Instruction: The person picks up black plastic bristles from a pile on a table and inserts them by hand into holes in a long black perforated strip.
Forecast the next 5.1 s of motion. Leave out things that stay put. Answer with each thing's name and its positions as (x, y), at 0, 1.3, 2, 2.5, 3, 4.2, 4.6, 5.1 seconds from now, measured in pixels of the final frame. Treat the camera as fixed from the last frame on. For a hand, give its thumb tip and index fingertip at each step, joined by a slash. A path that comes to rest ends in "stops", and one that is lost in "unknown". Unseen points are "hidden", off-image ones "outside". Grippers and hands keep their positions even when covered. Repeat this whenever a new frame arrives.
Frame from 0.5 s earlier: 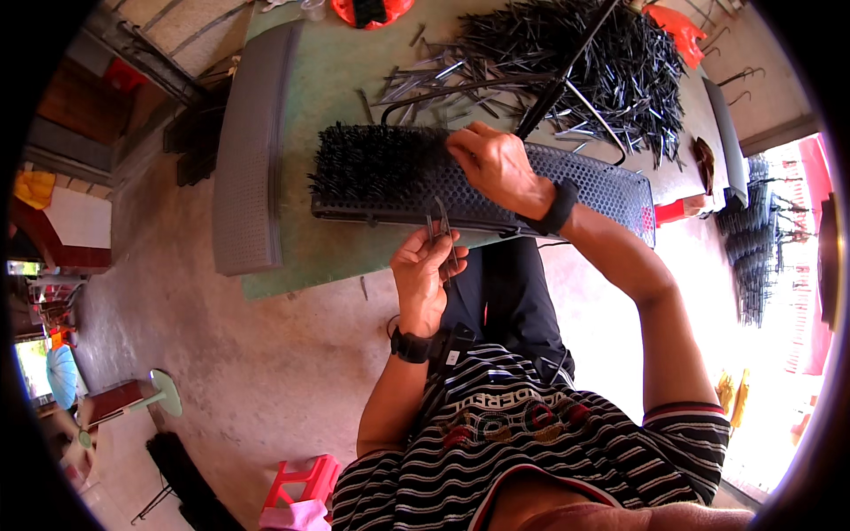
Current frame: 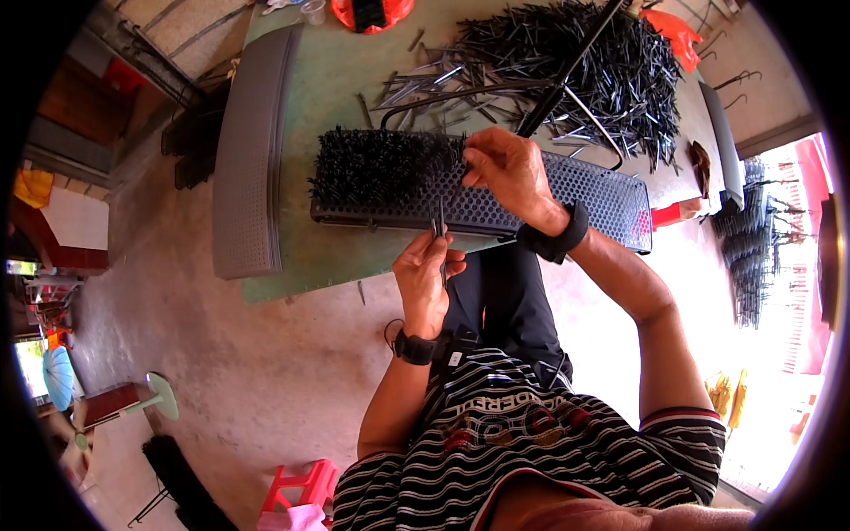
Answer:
single black plastic bristle: hidden (463, 215) (465, 210) (473, 243) hidden hidden hidden hidden
left hand: (442, 237)/(443, 228) (449, 241)/(452, 232) (444, 245)/(447, 235) (439, 237)/(440, 226) (438, 250)/(441, 240) (438, 251)/(439, 239) (425, 256)/(427, 244) (418, 248)/(419, 235)
right hand: (468, 157)/(468, 150) (468, 187)/(468, 194) (484, 166)/(482, 180) (465, 248)/(464, 236) (472, 162)/(473, 148) (456, 162)/(463, 146) (436, 172)/(440, 159) (437, 157)/(446, 147)

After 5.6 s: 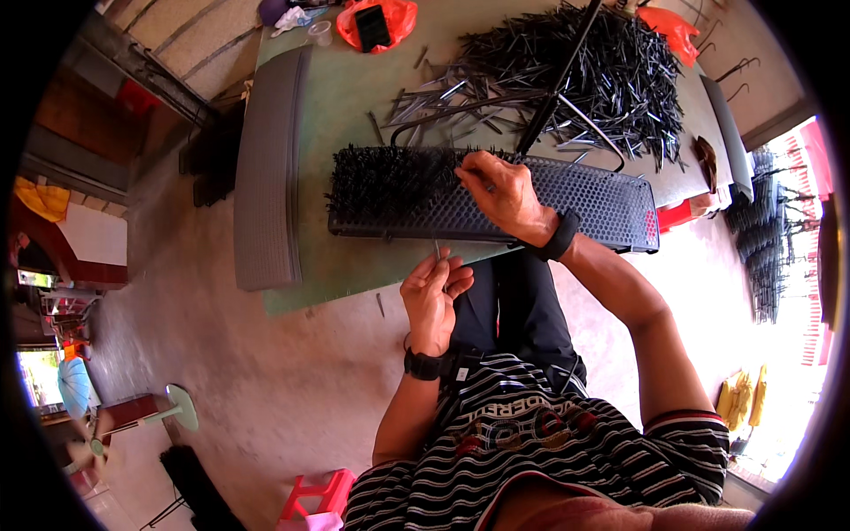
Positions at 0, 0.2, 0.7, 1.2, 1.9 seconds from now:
left hand: (443, 262)/(447, 251) (444, 261)/(449, 251) (452, 259)/(454, 248) (463, 252)/(459, 237) (451, 263)/(453, 249)
right hand: (463, 175)/(469, 169) (462, 177)/(465, 171) (446, 194)/(447, 187) (470, 191)/(468, 172) (444, 196)/(442, 187)

